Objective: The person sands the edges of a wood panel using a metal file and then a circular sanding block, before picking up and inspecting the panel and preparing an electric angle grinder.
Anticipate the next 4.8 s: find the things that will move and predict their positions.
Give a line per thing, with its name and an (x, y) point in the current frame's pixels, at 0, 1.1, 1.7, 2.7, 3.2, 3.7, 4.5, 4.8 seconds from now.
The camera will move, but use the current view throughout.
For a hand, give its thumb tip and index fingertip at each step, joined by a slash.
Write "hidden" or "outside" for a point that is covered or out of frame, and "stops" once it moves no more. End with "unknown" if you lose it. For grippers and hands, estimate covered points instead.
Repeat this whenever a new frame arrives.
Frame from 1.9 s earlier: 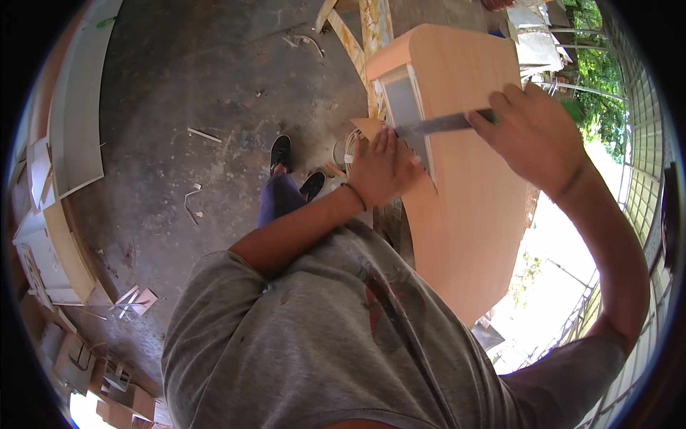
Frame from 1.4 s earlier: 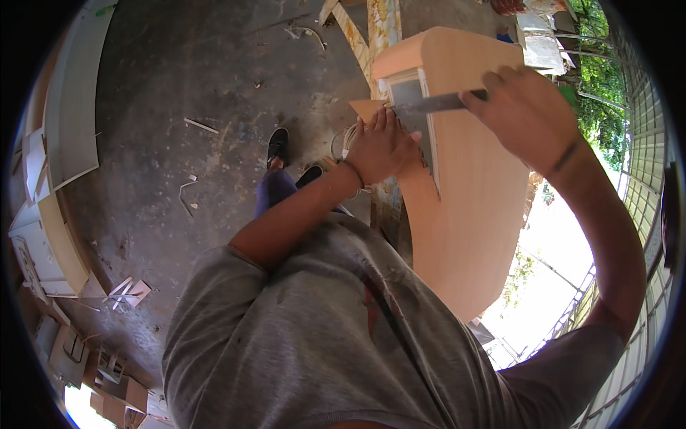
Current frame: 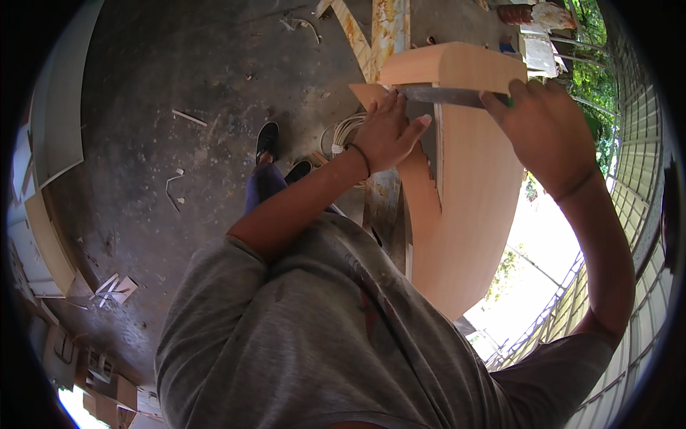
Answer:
metal file with green handle: (482, 100) (485, 101) (489, 98) (485, 102) (441, 106) (477, 220) (442, 246) (470, 227)
left hand: (427, 122)/(397, 97) (427, 122)/(405, 100) (425, 124)/(404, 101) (421, 127)/(403, 107) (384, 141)/(382, 125) (437, 107)/(424, 87) (443, 119)/(440, 85) (439, 127)/(425, 86)
right hand: (516, 120)/(505, 101) (515, 118)/(501, 98) (518, 118)/(509, 98) (510, 120)/(501, 103) (464, 128)/(454, 109) (507, 255)/(506, 234) (458, 292)/(463, 275) (459, 290)/(468, 271)

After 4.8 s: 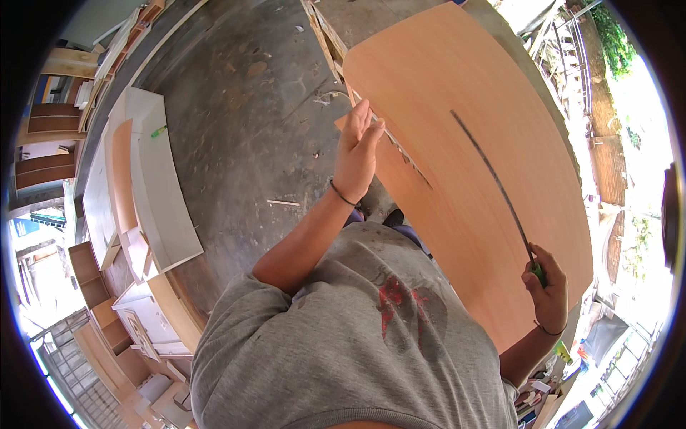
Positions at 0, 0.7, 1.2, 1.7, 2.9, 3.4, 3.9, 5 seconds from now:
metal file with green handle: (506, 197) (489, 207) (445, 163) (447, 150) (468, 195) (513, 225) (557, 341) (547, 309)
long strip of veneer: (420, 206) (420, 206) (420, 206) (420, 206) (439, 216) (441, 219) (446, 229) (419, 205)
left hand: (380, 123)/(364, 99) (350, 106)/(346, 92) (377, 130)/(361, 102) (386, 126)/(374, 104) (414, 163)/(405, 140) (379, 190)/(367, 166) (451, 226)/(459, 216) (417, 188)/(429, 181)
right hand: (521, 277)/(527, 250) (511, 274)/(510, 249) (489, 209)/(471, 174) (495, 192)/(471, 160) (501, 235)/(489, 210) (521, 299)/(527, 274) (526, 345)/(534, 344) (515, 351)/(531, 330)

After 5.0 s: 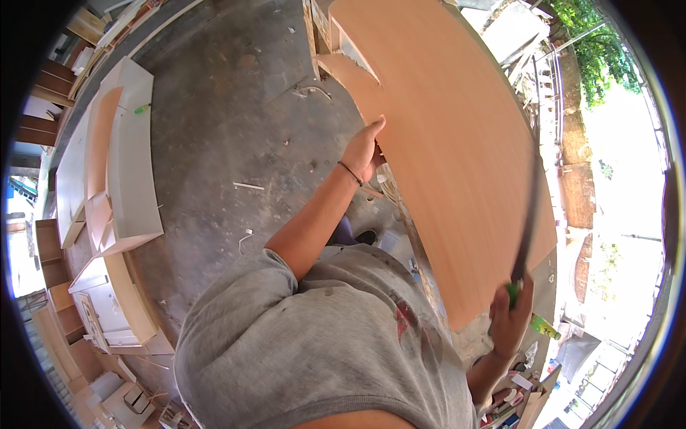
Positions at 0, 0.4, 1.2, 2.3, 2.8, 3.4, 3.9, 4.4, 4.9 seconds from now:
metal file with green handle: (527, 231) (426, 98) (409, 106) (414, 160) (439, 174) (444, 221) (463, 245) (476, 250) (484, 243)
long strip of veneer: (384, 129) (386, 121) (390, 126) (406, 180) (417, 185) (427, 224) (427, 220) (412, 234) (337, 211)
left hand: (382, 118)/(394, 120) (372, 65)/(363, 54) (371, 83)/(372, 81) (380, 136)/(377, 126) (392, 150)/(389, 132) (379, 166)/(375, 174) (398, 186)/(404, 190) (383, 202)/(387, 201) (306, 186)/(312, 185)
right hand: (502, 286)/(514, 263) (459, 127)/(446, 106) (442, 129)/(431, 116) (444, 191)/(440, 180) (466, 216)/(464, 202) (460, 268)/(463, 250) (471, 298)/(477, 281) (470, 301)/(480, 285) (474, 300)/(485, 284)

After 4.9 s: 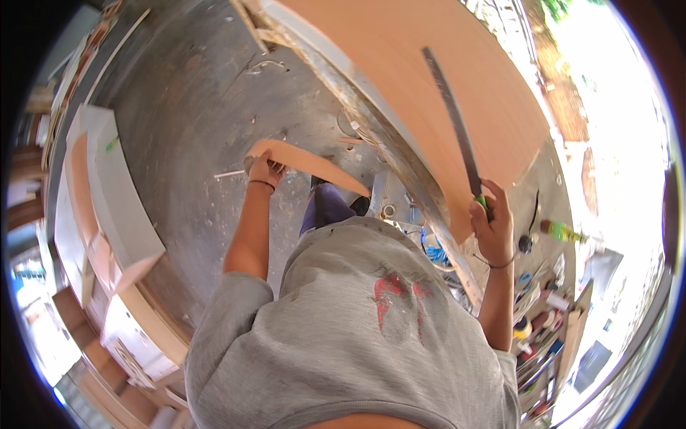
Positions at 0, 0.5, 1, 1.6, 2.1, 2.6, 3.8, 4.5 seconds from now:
metal file with green handle: (462, 137) (452, 89) (341, 10) (358, 21) (376, 49) (388, 91) (448, 167) (461, 189)
long strip of veneer: (308, 162) hidden hidden hidden hidden (335, 149) stops
left hand: (270, 148)/(276, 146) (338, 137)/(341, 148) outside/(284, 5) (299, 15)/(297, 19) (307, 29)/(306, 32) (326, 47)/(322, 50) (379, 94)/(356, 86) (391, 111)/(375, 96)
right hand: (473, 205)/(480, 183) (492, 166)/(494, 136) (378, 7)/(366, 4) (393, 29)/(373, 22) (411, 59)/(394, 51) (429, 107)/(423, 97) (488, 193)/(485, 184) (500, 226)/(495, 211)

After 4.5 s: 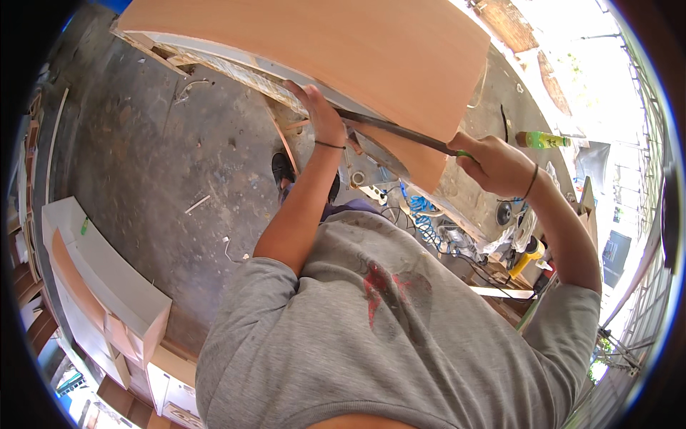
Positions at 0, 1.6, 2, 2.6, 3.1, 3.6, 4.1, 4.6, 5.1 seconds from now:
metal file with green handle: (407, 133) (418, 142) (420, 148) (489, 118) (488, 110) (373, 29) (328, 63) (363, 75) (379, 97)
left hand: (301, 83)/(286, 75) (312, 95)/(312, 85) (324, 92)/(315, 90) (383, 121)/(385, 93) (327, 80)/(313, 53) (355, 90)/(330, 79) (250, 34)/(232, 40) (257, 59)/(235, 59) (276, 69)/(261, 66)
right hand: (466, 158)/(455, 143) (476, 176)/(469, 163) (470, 178)/(463, 165) (528, 198)/(527, 173) (512, 206)/(518, 176) (468, 81)/(434, 44) (390, 62)/(359, 56) (431, 86)/(401, 76) (441, 118)/(418, 104)

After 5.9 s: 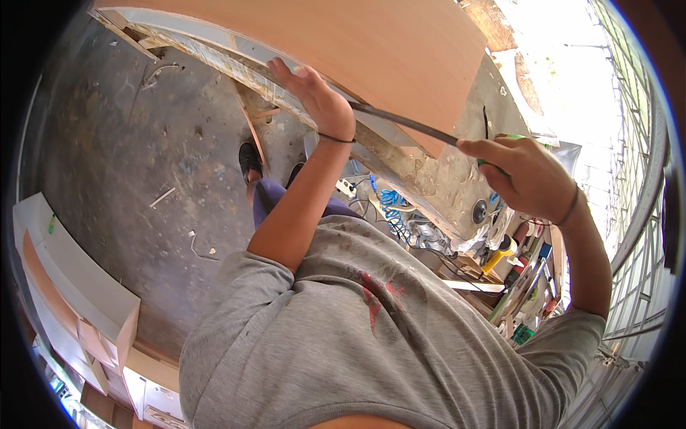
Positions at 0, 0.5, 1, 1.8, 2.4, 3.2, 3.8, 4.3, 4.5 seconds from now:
metal file with green handle: (420, 128) (414, 152) (427, 148) (397, 184) (380, 195) (474, 259) (470, 184) (470, 184) hidden
large veneered wood panel: (354, 32) (354, 32) (354, 32) (354, 32) (354, 32) (354, 32) (354, 32) (359, 7) outside
round black sanding block: (480, 211) (480, 211) (480, 211) (480, 211) (480, 211) (480, 211) (480, 208) (502, 212) (507, 198)
left hand: (301, 69)/(274, 62) (330, 90)/(301, 81) (332, 93)/(300, 71) (397, 129)/(383, 76) (409, 153)/(423, 148) (366, 121)/(396, 76) (306, 72)/(275, 15) (284, 45)/(292, 46) (335, 46)/(343, 49)
right hand: (484, 167)/(462, 146) (461, 180)/(442, 164) (478, 186)/(458, 168) (429, 221)/(421, 202) (387, 226)/(383, 209) (463, 296)/(463, 276) (463, 202)/(478, 200) (507, 228)/(500, 200) (513, 220)/(509, 186)

